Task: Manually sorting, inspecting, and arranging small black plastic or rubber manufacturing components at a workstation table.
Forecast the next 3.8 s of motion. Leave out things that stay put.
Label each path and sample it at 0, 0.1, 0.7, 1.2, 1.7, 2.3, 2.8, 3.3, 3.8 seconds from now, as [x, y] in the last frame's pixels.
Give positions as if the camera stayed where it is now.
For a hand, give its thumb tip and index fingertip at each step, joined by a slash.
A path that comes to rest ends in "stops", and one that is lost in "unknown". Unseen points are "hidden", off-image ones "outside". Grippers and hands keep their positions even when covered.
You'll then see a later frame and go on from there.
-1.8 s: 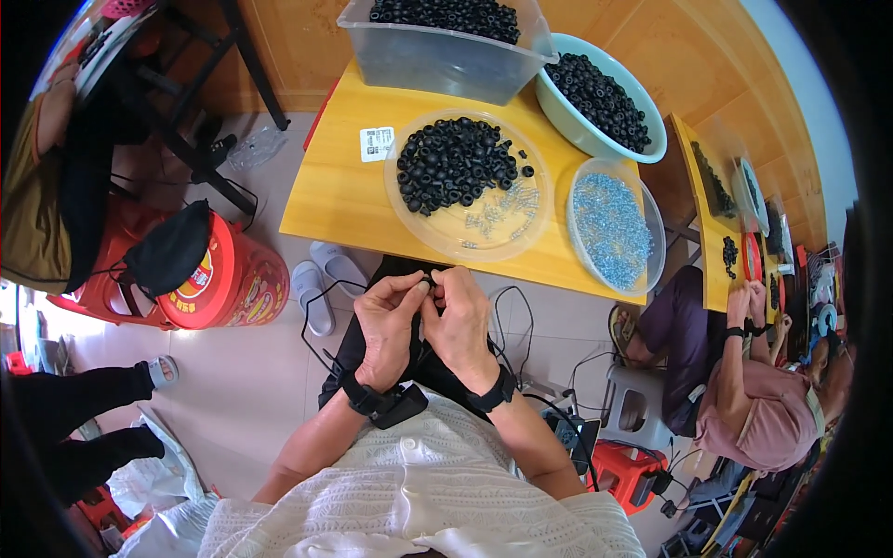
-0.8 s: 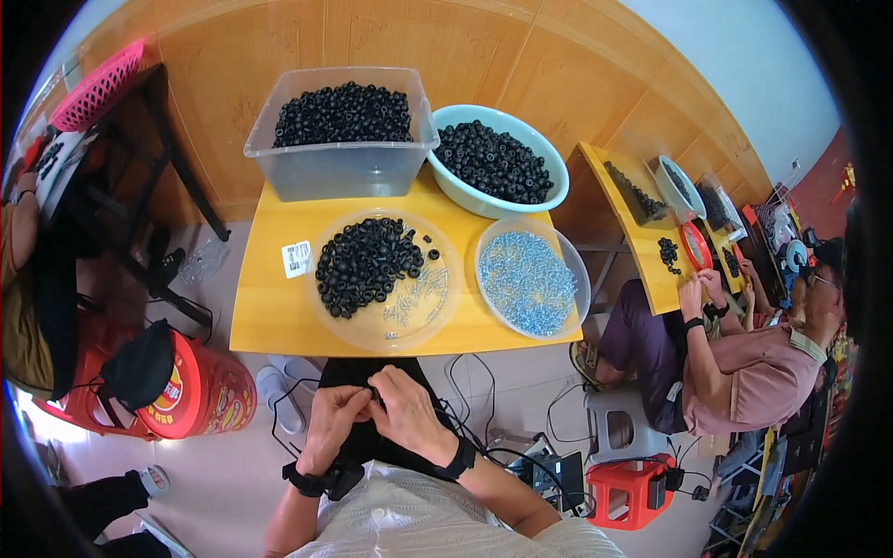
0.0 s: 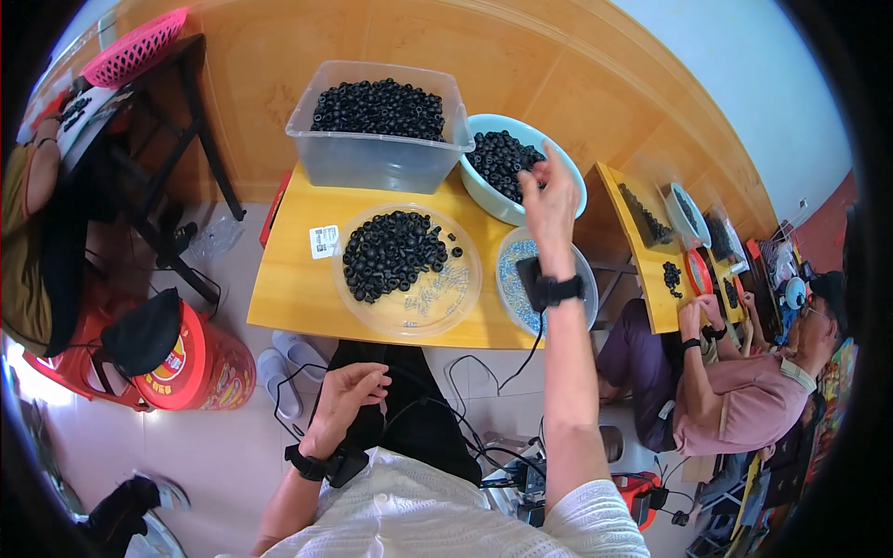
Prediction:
black plastic ring housing: hidden hidden [457, 252] [387, 356] [377, 363] stops
left hand: [377, 372]/[385, 370] [378, 375]/[387, 373] [377, 374]/[387, 372] [388, 367]/[387, 342] [380, 373]/[375, 361] stops
right hand: [523, 179]/[537, 156] [526, 173]/[534, 152] [461, 260]/[458, 249] [394, 352]/[392, 347] [448, 231]/[438, 225] [468, 224]/[460, 223] [441, 223]/[435, 216] [443, 228]/[437, 222] [454, 231]/[445, 226]

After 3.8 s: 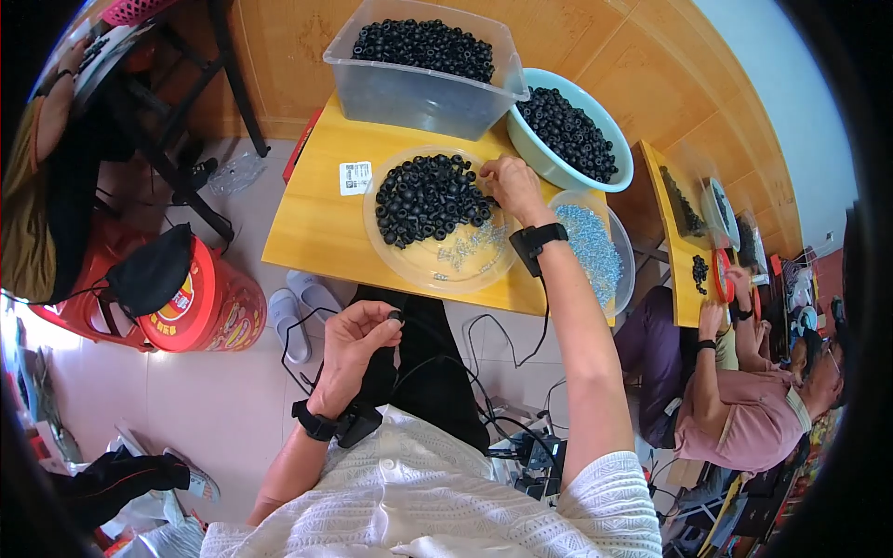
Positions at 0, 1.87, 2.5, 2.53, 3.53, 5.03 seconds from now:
small black plastic roller: hidden [407, 321] [404, 321] [404, 321] hidden [443, 263]
left hand: [393, 322]/[394, 312] [375, 317]/[386, 310] [382, 323]/[390, 312] [383, 324]/[391, 312] [402, 332]/[405, 319] [375, 309]/[384, 290]
right hand: [496, 183]/[487, 177] [409, 328]/[412, 313] [415, 325]/[418, 316] [415, 326]/[417, 316] [417, 336]/[418, 328] [451, 264]/[442, 255]

